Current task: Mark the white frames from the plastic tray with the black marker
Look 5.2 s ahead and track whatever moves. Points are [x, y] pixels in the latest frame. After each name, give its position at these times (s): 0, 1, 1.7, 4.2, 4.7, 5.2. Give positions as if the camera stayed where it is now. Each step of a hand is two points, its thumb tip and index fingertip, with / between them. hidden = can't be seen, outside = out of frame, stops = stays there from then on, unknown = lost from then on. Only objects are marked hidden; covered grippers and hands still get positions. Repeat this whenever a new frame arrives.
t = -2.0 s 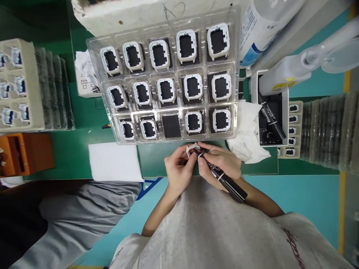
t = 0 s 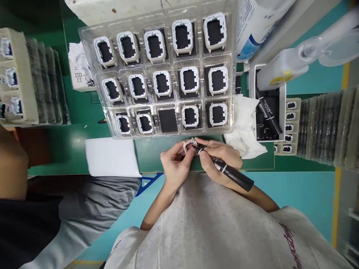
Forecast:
black marker: [227, 170] [229, 177] [242, 179] hidden [228, 176] [221, 173]
white plastic frame: [190, 145] [189, 148] [160, 135] [168, 121] stops
white plastic frame: [190, 116] [190, 116] [190, 116] [183, 155] [190, 149] [192, 147]
left hand: [196, 146]/[193, 143] [197, 149]/[194, 146] [175, 139]/[149, 138] [194, 153]/[186, 153] [199, 149]/[197, 150] [199, 147]/[198, 151]
right hand: [199, 152]/[200, 157] [206, 162]/[206, 166] [221, 165]/[227, 162] unknown

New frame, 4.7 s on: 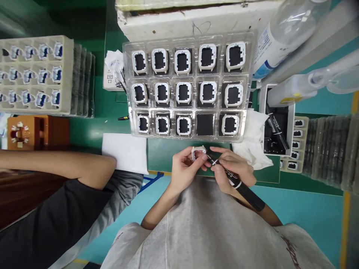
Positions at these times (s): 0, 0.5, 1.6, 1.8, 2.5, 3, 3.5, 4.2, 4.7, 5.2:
black marker: [236, 182] [229, 179] [222, 180] [221, 182] [227, 179] [231, 180] [229, 181] [228, 180] [227, 181] [230, 178]
left hand: [209, 154]/[206, 155] [207, 153]/[206, 157] [203, 155]/[197, 165] [202, 156]/[199, 165] [205, 153]/[198, 164] [211, 154]/[207, 157] [208, 152]/[206, 156] [205, 152]/[198, 163] [207, 152]/[197, 164] [206, 151]/[204, 159]
right hand: [215, 165]/[217, 165] [208, 160]/[207, 163] [203, 161]/[204, 167] [202, 161]/[204, 169] [208, 157]/[207, 161] [208, 160]/[208, 166] [206, 160]/[202, 166] [207, 159]/[206, 162] [207, 159]/[205, 163] [209, 158]/[208, 163]

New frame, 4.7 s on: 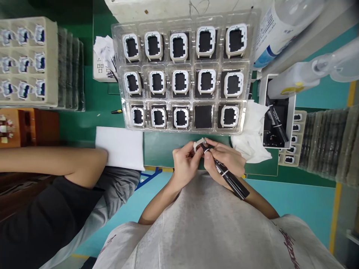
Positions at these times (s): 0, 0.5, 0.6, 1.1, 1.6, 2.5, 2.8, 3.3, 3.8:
black marker: [226, 173] [229, 171] [233, 171] [232, 168] [229, 168] [231, 171] stops
left hand: [205, 146]/[196, 158] [205, 145]/[202, 153] [206, 144]/[205, 149] [209, 146]/[205, 151] [208, 146]/[202, 153] [209, 147]/[206, 150] [207, 148]/[203, 153] [207, 147]/[201, 155] [209, 148]/[204, 153]
right hand: [205, 152]/[203, 156] [208, 151]/[207, 156] [211, 152]/[210, 156] [209, 150]/[210, 154] [207, 150]/[207, 152] [209, 153]/[209, 156] stops

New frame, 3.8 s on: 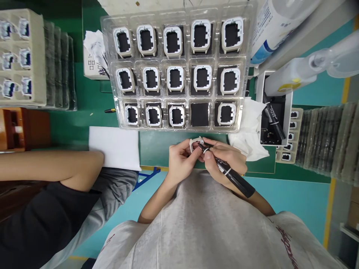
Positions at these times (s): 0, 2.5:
black marker: [228, 171] [252, 176]
white plastic frame: [196, 144] [202, 115]
left hand: [206, 146]/[202, 152] [208, 120]/[204, 130]
right hand: [205, 152]/[205, 156] [247, 163]/[233, 164]

